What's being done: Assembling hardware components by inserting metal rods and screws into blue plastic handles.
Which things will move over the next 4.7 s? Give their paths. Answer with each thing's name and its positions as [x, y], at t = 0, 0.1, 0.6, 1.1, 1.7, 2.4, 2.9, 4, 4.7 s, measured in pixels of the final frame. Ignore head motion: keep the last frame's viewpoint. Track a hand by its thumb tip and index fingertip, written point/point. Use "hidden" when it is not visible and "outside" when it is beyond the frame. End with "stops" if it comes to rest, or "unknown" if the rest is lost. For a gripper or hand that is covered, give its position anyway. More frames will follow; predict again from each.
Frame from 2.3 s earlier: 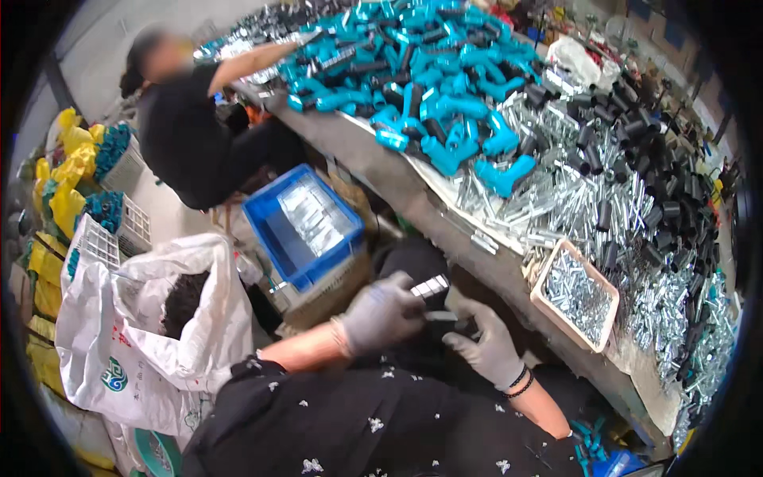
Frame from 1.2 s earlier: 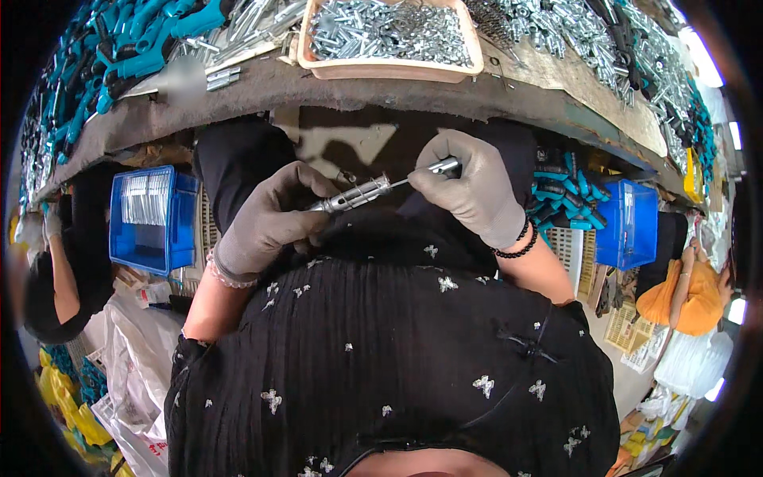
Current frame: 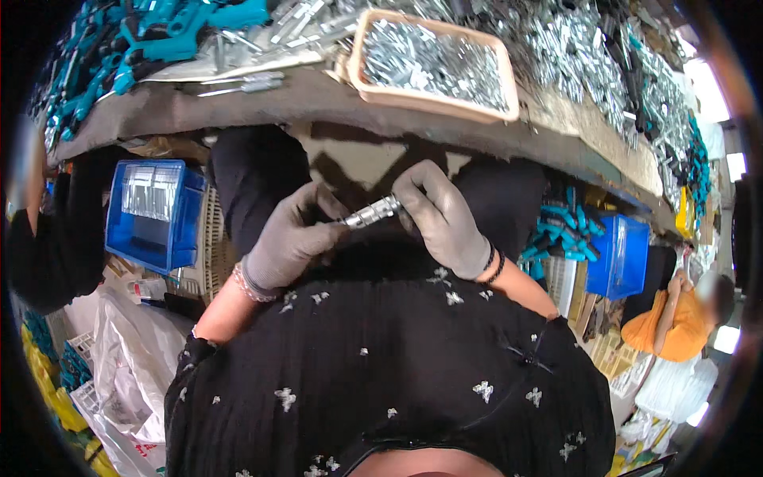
slotted metal tube: [367, 215] [358, 216] [279, 200] [261, 209] [353, 242] [350, 229] [331, 233] [325, 254] hidden
thin metal rod with cylindrical head: [395, 202] [390, 201] [300, 176] [280, 179] hidden hidden hidden hidden hidden
blue plastic slotted sleeve: hidden hidden hidden outside [445, 218] [399, 214] [388, 181] [357, 215] [382, 208]
left hand: [344, 231]/[335, 219] [340, 232]/[330, 216] [267, 218]/[265, 211] [243, 230]/[245, 220] [338, 235]/[335, 236] [363, 195]/[367, 189] [366, 187]/[386, 180] [358, 209]/[377, 199] [367, 224]/[378, 207]
right hand: [404, 191]/[405, 202] [394, 191]/[395, 193] outside outside [463, 209]/[457, 198] [412, 212]/[414, 205] [427, 77]/[428, 63] [383, 217]/[384, 193] [382, 225]/[384, 196]

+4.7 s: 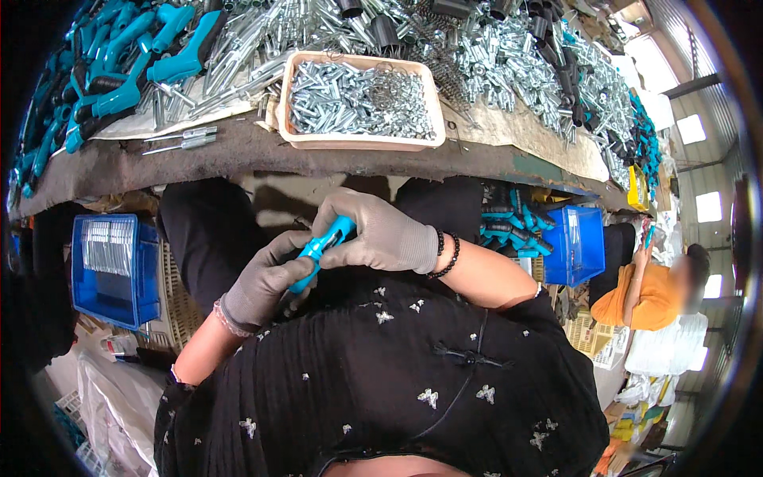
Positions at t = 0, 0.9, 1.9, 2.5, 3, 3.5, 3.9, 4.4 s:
slotted metal tube: hidden hidden [310, 259] [299, 274] [290, 285] [276, 299] [271, 306] [267, 316]
blue plastic slotted sleeve: [322, 248] [348, 238] [326, 172] [329, 197] [303, 207] [287, 207] [280, 217] [306, 237]
left hand: [310, 265]/[319, 246] [333, 263]/[346, 234] [310, 176]/[331, 167] [322, 230]/[325, 180] [293, 199]/[315, 191] [248, 190]/[304, 214] [237, 202]/[298, 228] [263, 235]/[326, 257]
right hand: [324, 265]/[323, 236] [351, 258]/[351, 223] [404, 137]/[394, 130] [319, 241]/[308, 202] [406, 123]/[410, 111] [331, 221]/[337, 208] [302, 242]/[306, 223] [318, 250]/[309, 231]

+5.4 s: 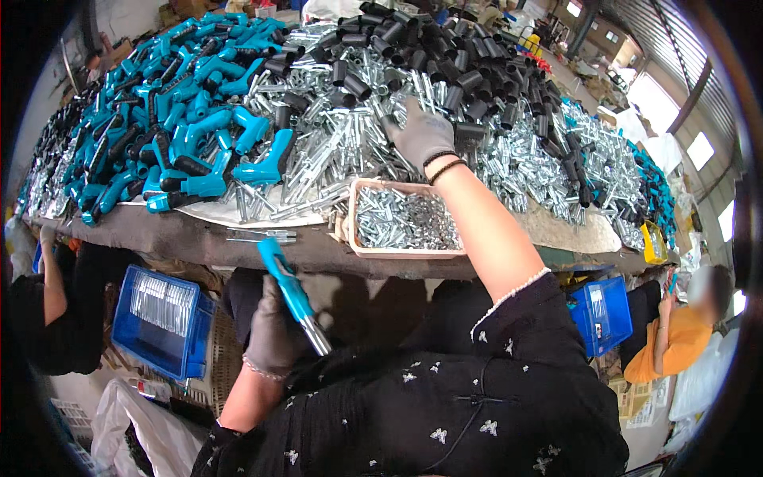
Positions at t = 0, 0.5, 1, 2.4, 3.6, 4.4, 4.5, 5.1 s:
blue plastic slotted sleeve: [284, 278] [343, 311] [377, 341] [397, 281] [407, 303] [264, 298] [275, 304] [302, 369]
blue and black pistol-grip handle: [268, 166] [268, 166] [268, 166] [268, 166] [268, 166] [281, 189] [303, 241] [382, 334]
black plastic sleeve: hidden [376, 282] hidden [388, 292] [392, 309] [260, 313] [268, 319] [320, 356]
dark coil spring: hidden hidden hidden [469, 189] [430, 296] [270, 281] [283, 286] hidden
left hand: [267, 279]/[297, 274] [324, 316]/[338, 317] [384, 326]/[391, 335] [397, 308]/[393, 296] [402, 329]/[392, 300] [271, 324]/[265, 309] [281, 333]/[271, 312] [329, 375]/[316, 343]
right hand: [393, 125]/[411, 108] [389, 297]/[375, 266] [388, 314]/[399, 300] [469, 199]/[472, 192] [436, 300]/[438, 288] [277, 215]/[279, 183] [303, 255]/[311, 239] [402, 345]/[389, 315]

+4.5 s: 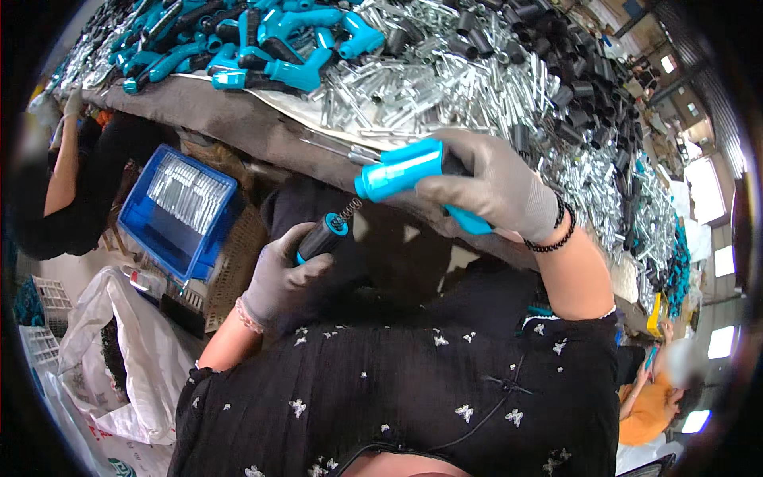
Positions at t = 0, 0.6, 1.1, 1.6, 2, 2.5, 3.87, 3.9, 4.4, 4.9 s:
blue plastic slotted sleeve: [334, 227] [343, 306] [341, 311] [350, 325] [375, 304] [374, 305] [411, 303] [406, 305] [389, 280] [371, 252]
blue and black pistol-grip handle: [420, 171] [450, 295] [467, 295] [492, 330] [508, 319] [485, 297] [501, 303] [508, 300] [487, 267] [294, 234]
black plastic sleeve: [320, 240] [367, 297] [375, 295] [385, 313] [403, 301] [406, 298] [438, 300] [433, 304] [405, 275] [325, 247]
left hand: [332, 260]/[324, 233] [371, 320]/[365, 281] [378, 321]/[371, 280] [378, 339]/[387, 324] [407, 327]/[405, 315] [395, 326]/[392, 284] [422, 326]/[426, 290] [423, 331]/[425, 293] [414, 295]/[407, 272] [366, 246]/[380, 232]
right hand: [419, 185]/[418, 171] [463, 311]/[462, 276] [455, 312]/[450, 289] [484, 320]/[474, 309] [502, 318]/[501, 288] [503, 305]/[508, 269] [531, 243]/[505, 218] [546, 228]/[512, 204] [530, 211]/[518, 198] [578, 211]/[585, 206]

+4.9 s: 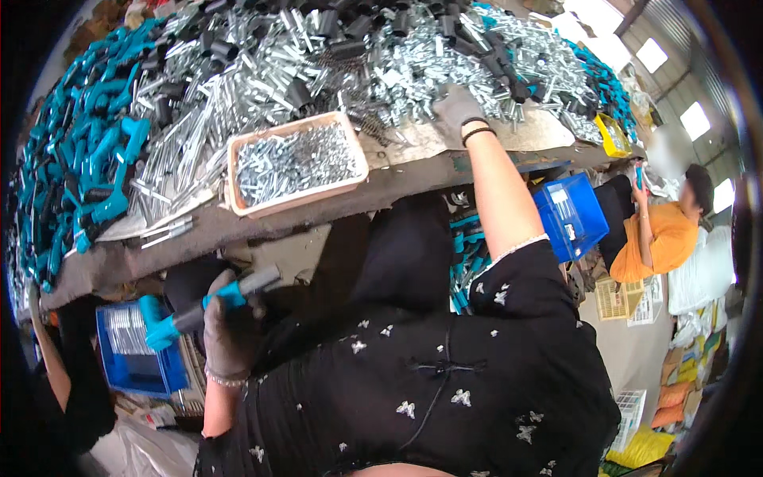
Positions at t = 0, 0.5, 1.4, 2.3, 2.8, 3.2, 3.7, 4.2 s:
slotted metal tube: [259, 280] [262, 272] [278, 300] [271, 298] [271, 306] [267, 308] [267, 306] [252, 289]
blue plastic slotted sleeve: [227, 297] [231, 292] [237, 318] [230, 316] [229, 314] [226, 318] [222, 308] [212, 299]
blue and black pistol-grip handle: [157, 326] [170, 324] [159, 342] [161, 339] [151, 316] [140, 333] [121, 306] [122, 319]
black plastic sleeve: [190, 318] [196, 312] [202, 335] [196, 333] [189, 317] [186, 325] [177, 307] [173, 306]
short metal nozzle tip: hidden [371, 160] [312, 283] [311, 280] [303, 306] [294, 304] [296, 309] [273, 289]
left hand: [210, 299]/[231, 273] [223, 293]/[236, 270] [254, 324]/[254, 298] [237, 319]/[241, 290] [278, 314]/[278, 300] [270, 313]/[268, 304] [269, 311]/[266, 293] [264, 298]/[262, 286]
right hand: [437, 103]/[445, 94] [381, 178]/[378, 162] [312, 266]/[310, 277] [296, 287]/[298, 274] [301, 314]/[303, 295] [285, 323]/[296, 296] [281, 298]/[303, 320] [265, 309]/[275, 285]

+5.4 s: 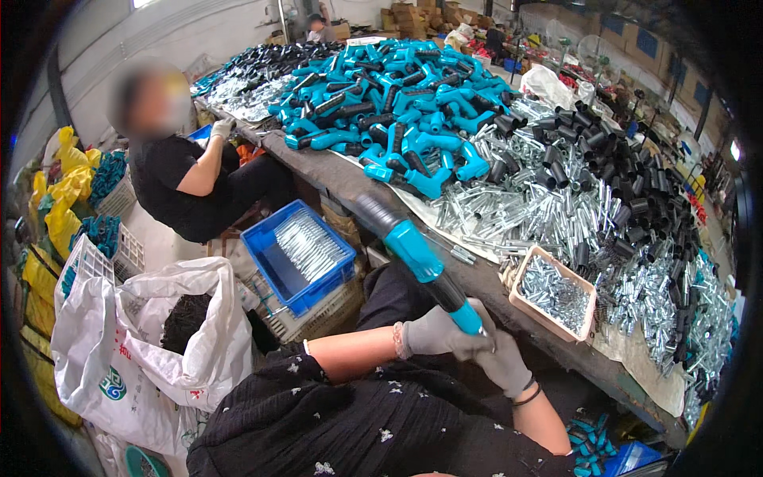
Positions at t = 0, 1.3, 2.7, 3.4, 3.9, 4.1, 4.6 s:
slotted metal tube: [484, 335] [485, 357] [468, 360] hidden hidden hidden hidden
blue plastic slotted sleeve: [466, 318] [478, 319] [483, 364] hidden hidden hidden hidden
blue and black pistol-grip handle: [399, 236] [469, 206] [527, 379] [483, 354] hidden hidden hidden
black plastic sleeve: [445, 291] [474, 270] [499, 367] hidden hidden hidden hidden
short metal nozzle tip: hidden [483, 375] [458, 356] hidden hidden hidden hidden
left hand: [489, 355]/[489, 338] [498, 360]/[490, 357] [459, 333]/[465, 313] [462, 336]/[465, 321] [465, 362]/[464, 363] [471, 361]/[477, 354] [465, 363]/[461, 362]
right hand: [464, 350]/[473, 349] [459, 392]/[457, 397] [522, 368]/[522, 368] [483, 369]/[490, 349] [477, 375]/[475, 372] [471, 368]/[472, 369] [466, 370]/[466, 370]

